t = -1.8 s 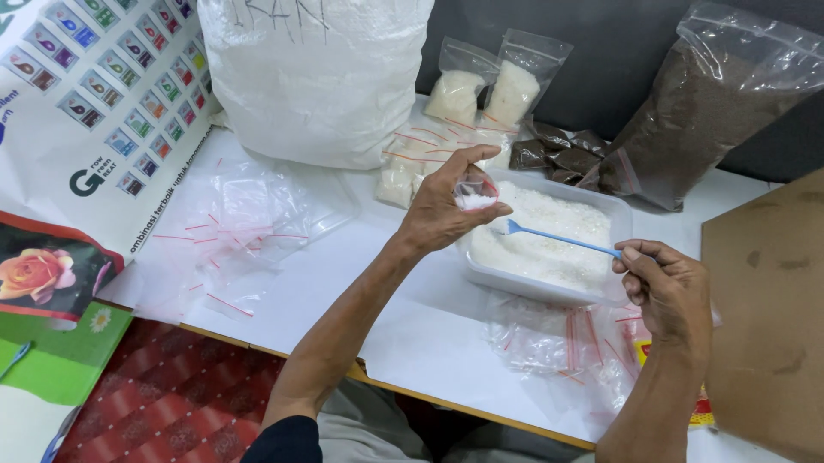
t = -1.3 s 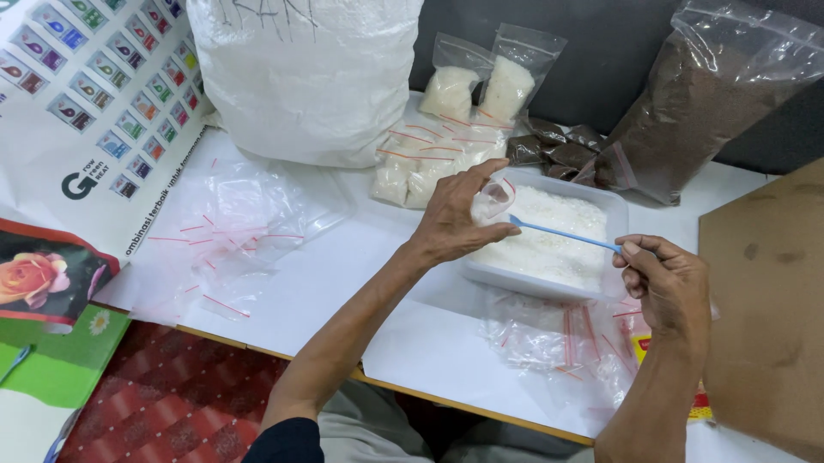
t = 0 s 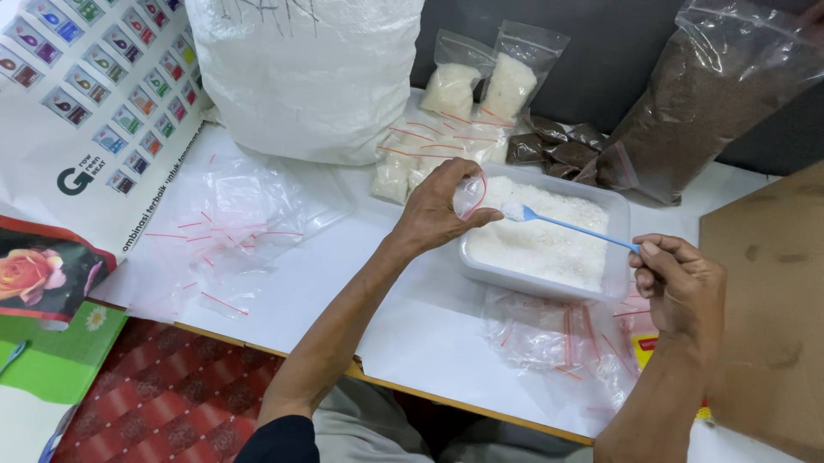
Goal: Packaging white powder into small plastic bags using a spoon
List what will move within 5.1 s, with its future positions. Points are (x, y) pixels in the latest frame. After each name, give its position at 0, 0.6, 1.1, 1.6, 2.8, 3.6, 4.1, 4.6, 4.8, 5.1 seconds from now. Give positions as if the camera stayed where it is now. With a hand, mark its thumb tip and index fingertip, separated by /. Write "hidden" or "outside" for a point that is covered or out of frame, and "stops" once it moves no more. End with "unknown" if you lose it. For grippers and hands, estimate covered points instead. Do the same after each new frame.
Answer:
blue plastic spoon: (579, 229) (562, 221) (551, 218) (526, 216) (577, 264) (569, 255) (572, 244) (559, 232) (548, 232) (530, 241)
left hand: (498, 217)/(479, 179) (489, 222)/(476, 185) (491, 221)/(477, 185) (492, 221)/(475, 184) (489, 213)/(461, 195) (488, 210)/(469, 189) (483, 215)/(465, 191) (489, 218)/(472, 195) stops
right hand: (644, 247)/(638, 241) (623, 232)/(616, 229) (608, 222)/(597, 223) (559, 220)/(562, 216) (632, 268)/(620, 269) (610, 256)/(596, 261) (626, 258)/(616, 258) (620, 246)/(609, 247) (604, 241)/(593, 244) (555, 259)/(568, 251)

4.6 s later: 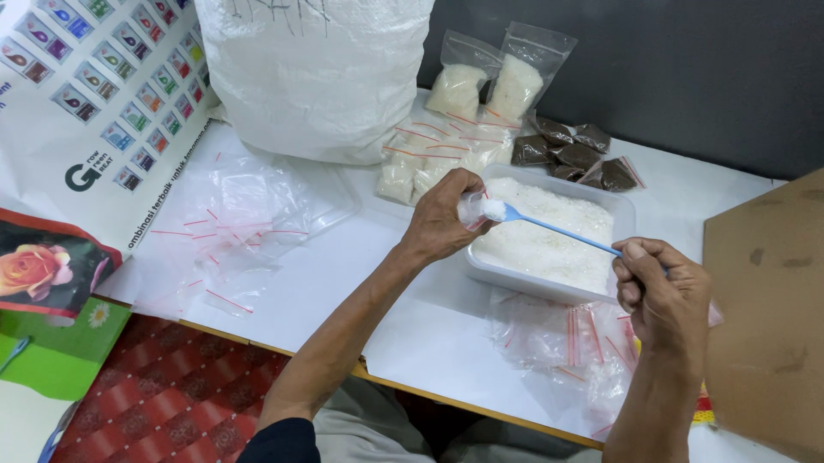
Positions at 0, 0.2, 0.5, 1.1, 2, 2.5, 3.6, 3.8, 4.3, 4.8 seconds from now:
blue plastic spoon: (566, 234) (555, 234) (537, 242) (602, 263) (574, 263) (575, 268) (575, 240) (563, 236) (602, 253) (595, 257)
small zip bag of white powder: (472, 210) (473, 210) (471, 209) (471, 207) (470, 207) (470, 207) (472, 210) (472, 212) (471, 208) (498, 208)
left hand: (496, 219)/(479, 196) (493, 222)/(479, 195) (497, 215)/(477, 197) (493, 217)/(477, 192) (494, 216)/(477, 194) (494, 211)/(478, 193) (485, 216)/(480, 194) (486, 217)/(481, 193) (489, 213)/(476, 194) (529, 217)/(519, 202)
right hand: (628, 248)/(617, 249) (612, 243)/(601, 246) (564, 260)/(577, 253) (669, 273)/(665, 276) (625, 268)/(602, 271) (623, 276)/(605, 276) (645, 260)/(627, 256) (629, 253)/(609, 248) (669, 278)/(655, 277) (647, 251)/(674, 241)

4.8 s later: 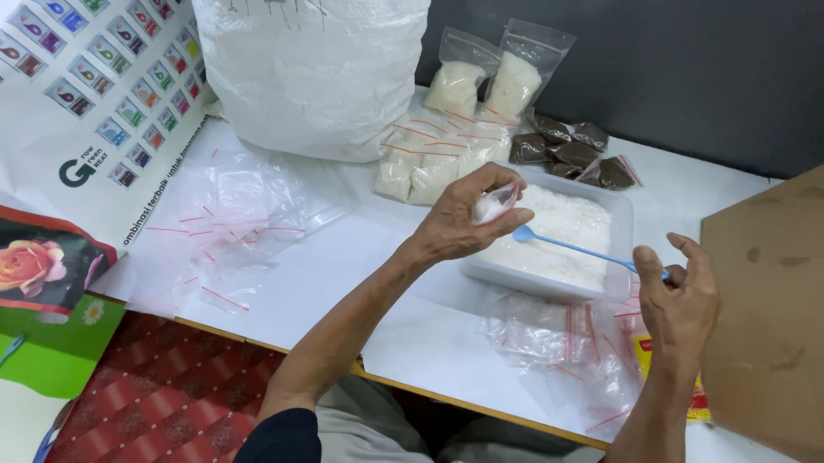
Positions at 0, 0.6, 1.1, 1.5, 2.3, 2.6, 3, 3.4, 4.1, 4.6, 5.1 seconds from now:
blue plastic spoon: (592, 253) (576, 267) stops
small zip bag of white powder: (496, 205) (519, 229) (540, 230) (535, 232) (525, 224) (524, 224) (518, 220) (515, 214) (512, 199) (515, 209) (519, 213)
left hand: (527, 213)/(517, 199) (540, 259)/(561, 179) (538, 245)/(567, 192) (523, 251)/(560, 176) (520, 209)/(523, 189) (525, 214)/(522, 181) (527, 249)/(537, 176) (513, 214)/(509, 152) (508, 206)/(500, 162) (511, 204)/(487, 141) (507, 192)/(500, 147)
right hand: (645, 248)/(671, 239) (546, 213)/(546, 210) (572, 202)/(566, 209) (566, 214)/(563, 202) (542, 216)/(550, 202) (543, 212)/(543, 205) (544, 199)/(545, 194) (548, 191)/(548, 195) (546, 193)/(546, 199) (549, 194)/(548, 209) (549, 193)/(549, 208)

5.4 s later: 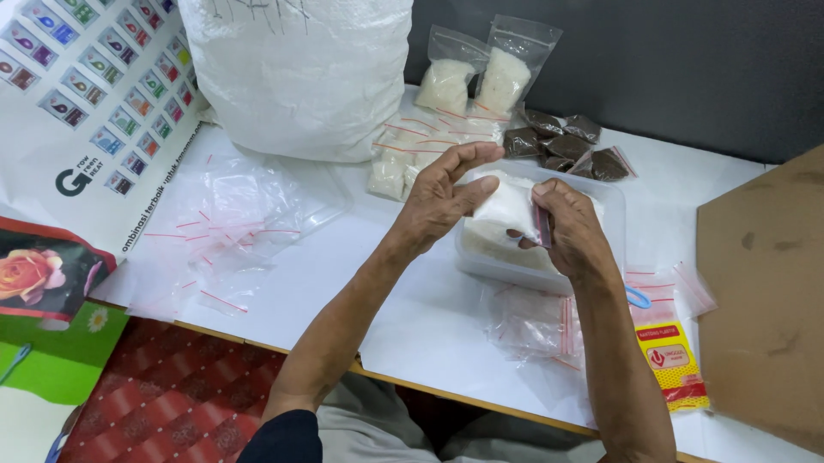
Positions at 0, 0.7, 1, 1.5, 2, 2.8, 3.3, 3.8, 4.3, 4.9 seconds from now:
small zip bag of white powder: (506, 210) (499, 216) (491, 239) (485, 220) (426, 164) (385, 184) stops
left hand: (492, 180)/(490, 148) (502, 216)/(489, 152) (507, 197)/(509, 194) (487, 172)/(487, 180) (407, 117)/(415, 126) (377, 143)/(369, 133) (614, 453)/(591, 442) (505, 323)/(504, 324) (501, 345)/(496, 336) (517, 349)/(513, 337)
right hand: (533, 189)/(531, 202) (532, 194)/(527, 207) (510, 205)/(507, 220) (511, 189)/(509, 201) (512, 185)/(509, 175) (490, 201)/(492, 189) (504, 202)/(504, 195) (519, 199)/(518, 191) stops

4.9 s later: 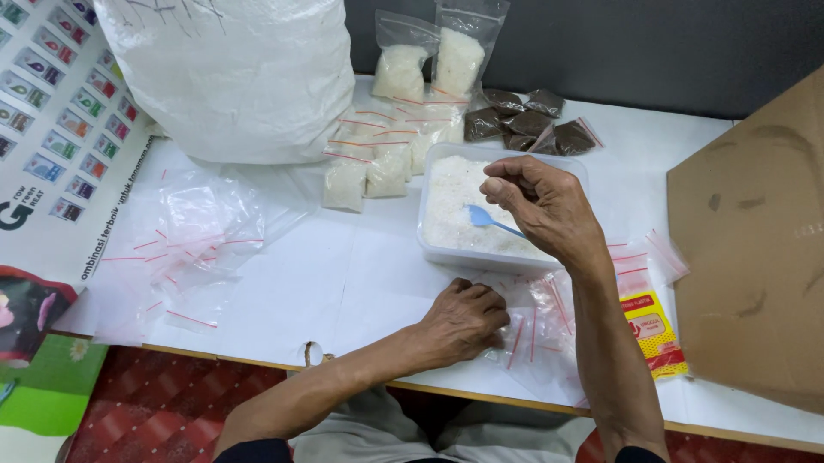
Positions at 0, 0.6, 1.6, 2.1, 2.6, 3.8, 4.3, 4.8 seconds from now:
small empty clear zip bag: (507, 337) (486, 258) (483, 193) (503, 187) (487, 188) (461, 207) (457, 200) (456, 198)
left hand: (503, 333)/(499, 322) (483, 250)/(490, 237) (473, 183)/(471, 171) (517, 305)/(529, 306) (473, 188)/(478, 183) (468, 179)/(476, 174) stops
right hand: (489, 181)/(488, 172) (498, 223)/(479, 182) (515, 166)/(509, 177) (518, 178)/(514, 174) (511, 195)/(507, 177) (485, 186)/(482, 180) (473, 194)/(475, 179) (475, 186)/(477, 176)

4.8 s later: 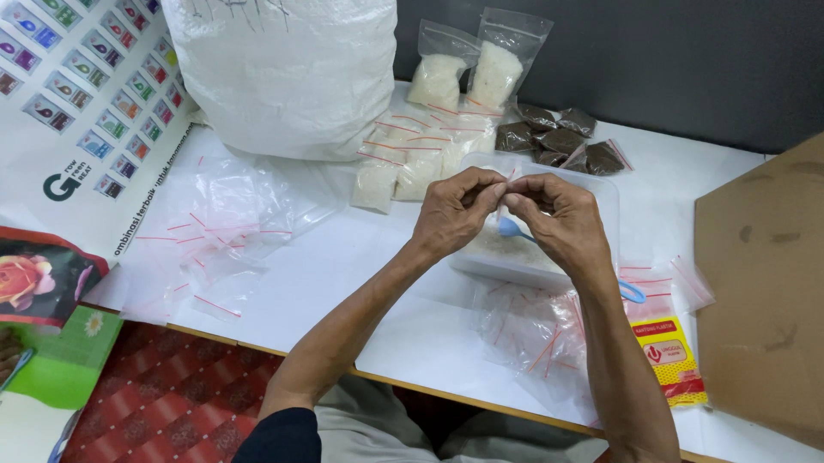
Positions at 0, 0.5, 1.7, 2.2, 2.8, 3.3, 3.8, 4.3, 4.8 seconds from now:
small empty clear zip bag: (503, 203) (506, 204) (505, 200) (516, 211) (500, 222) (509, 218) (520, 208) (508, 207) (508, 211)
left hand: (498, 184)/(507, 183) (504, 193)/(511, 179) (492, 193)/(495, 202) (539, 251)/(528, 153) (526, 253)/(530, 180) (522, 248)/(522, 182) (532, 252)/(523, 175) (499, 182)/(506, 175) (525, 237)/(523, 167)
right hand: (507, 196)/(510, 186) (513, 193)/(509, 186) (511, 187)/(518, 189) (526, 202)/(535, 198) (512, 227)/(504, 213) (519, 212)/(515, 210) (526, 198)/(536, 185) (508, 224)/(511, 213) (502, 228)/(495, 218)

